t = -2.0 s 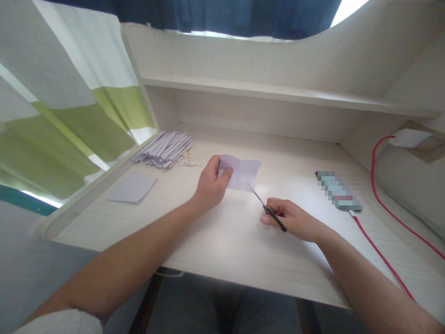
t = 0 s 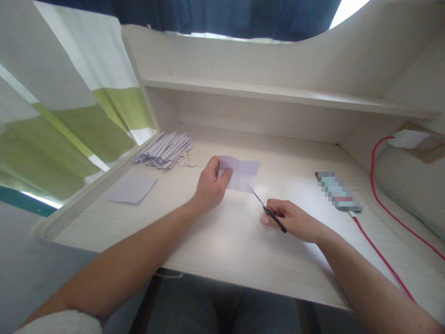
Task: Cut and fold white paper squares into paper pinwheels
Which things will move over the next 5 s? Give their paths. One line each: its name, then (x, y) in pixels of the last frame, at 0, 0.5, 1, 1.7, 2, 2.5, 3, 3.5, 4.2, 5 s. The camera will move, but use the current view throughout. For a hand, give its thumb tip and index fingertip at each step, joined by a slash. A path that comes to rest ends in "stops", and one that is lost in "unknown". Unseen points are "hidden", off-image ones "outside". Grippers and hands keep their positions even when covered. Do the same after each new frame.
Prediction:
creased white paper square: (239, 173) (239, 174) (239, 174) (239, 174) (239, 174) (237, 172) (242, 171) (254, 188) (256, 195) (253, 193)
black-handled scissors: (266, 208) (266, 208) (266, 208) (267, 208) (267, 208) (269, 207) (285, 203) (278, 213) stops
left hand: (230, 169)/(230, 167) (229, 170)/(229, 167) (230, 170)/(229, 168) (229, 170)/(229, 167) (229, 170)/(229, 167) (228, 168)/(227, 166) (232, 172)/(230, 169) (246, 185)/(242, 185) (244, 183)/(244, 182) (256, 195)/(250, 199)
right hand: (259, 221)/(272, 223) (259, 222)/(273, 222) (259, 222)/(273, 223) (259, 221)/(274, 223) (259, 222)/(274, 222) (262, 217)/(277, 220) (289, 210)/(296, 211) (258, 185)/(261, 182) (265, 193)/(263, 187) (262, 195)/(263, 187)

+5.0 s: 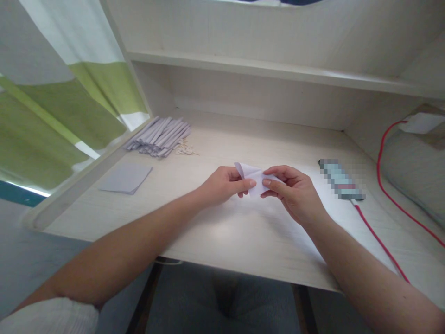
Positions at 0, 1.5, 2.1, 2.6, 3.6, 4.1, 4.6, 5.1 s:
creased white paper square: (254, 181) (260, 183) (256, 180) (253, 180) (257, 177) (262, 180) stops
left hand: (258, 182)/(251, 187) (252, 177)/(246, 177) (248, 172)/(243, 172) (247, 172)/(243, 172) (254, 179)/(251, 181) (254, 182)/(248, 187) (255, 178)/(247, 178) (255, 178)/(245, 177)
right hand: (264, 182)/(265, 174) (271, 176)/(273, 176) (271, 176)/(272, 179) (269, 176)/(272, 172) (269, 177)/(273, 174) (269, 177)/(269, 179) (271, 178)/(269, 179) (265, 181)/(264, 181)

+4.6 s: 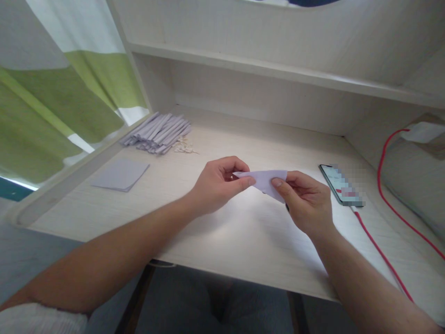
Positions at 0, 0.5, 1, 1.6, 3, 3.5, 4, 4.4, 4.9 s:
creased white paper square: (266, 182) (264, 180) (267, 183) (266, 185) (271, 176) (267, 168) (271, 189) (259, 198) (263, 183)
left hand: (257, 181)/(248, 180) (256, 180)/(247, 179) (257, 179)/(249, 179) (259, 182)/(245, 182) (255, 169)/(254, 173) (254, 180)/(255, 173) (255, 198)/(256, 196) (261, 185)/(259, 191) (259, 179)/(251, 187)
right hand: (273, 181)/(271, 182) (267, 184)/(266, 184) (272, 181)/(269, 184) (275, 180)/(271, 188) (283, 176)/(276, 176) (292, 171)/(290, 156) (274, 180)/(273, 186) (263, 196)/(263, 201) (270, 186)/(269, 185)

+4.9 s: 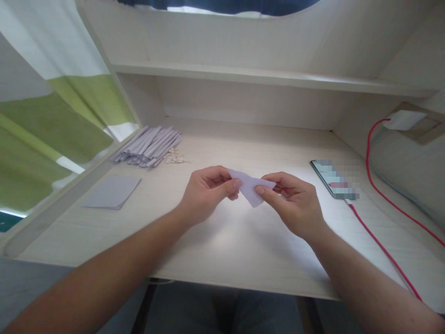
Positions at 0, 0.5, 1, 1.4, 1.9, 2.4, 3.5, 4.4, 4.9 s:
creased white paper square: (250, 187) (252, 187) (251, 188) (252, 189) (252, 185) (253, 187) (240, 172) (238, 186) (238, 186)
left hand: (245, 184)/(239, 193) (248, 188)/(241, 192) (247, 188)/(239, 195) (247, 188)/(238, 196) (240, 175)/(239, 192) (247, 184)/(235, 205) (240, 181)/(230, 197) (246, 190)/(234, 193) (247, 190)/(236, 193)
right hand: (257, 189)/(257, 188) (261, 186)/(261, 192) (260, 187)/(261, 194) (260, 187)/(261, 192) (262, 184)/(262, 190) (262, 183)/(266, 192) (250, 191)/(250, 199) (255, 191)/(254, 199) (257, 187)/(257, 201)

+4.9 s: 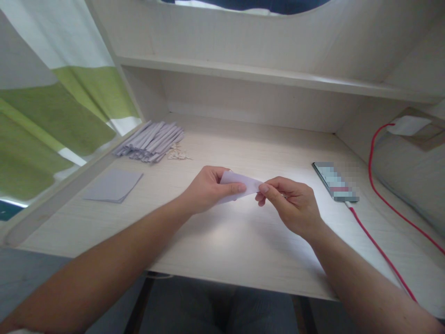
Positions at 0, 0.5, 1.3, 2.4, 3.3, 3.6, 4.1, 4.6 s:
creased white paper square: (241, 185) (242, 185) (241, 182) (243, 185) (250, 191) (250, 189) stops
right hand: (260, 186)/(259, 200) (262, 186)/(259, 197) (263, 189)/(259, 197) (270, 182)/(265, 193) (262, 185)/(261, 199) (260, 187)/(259, 200) (263, 183)/(261, 199) (270, 178)/(267, 195)

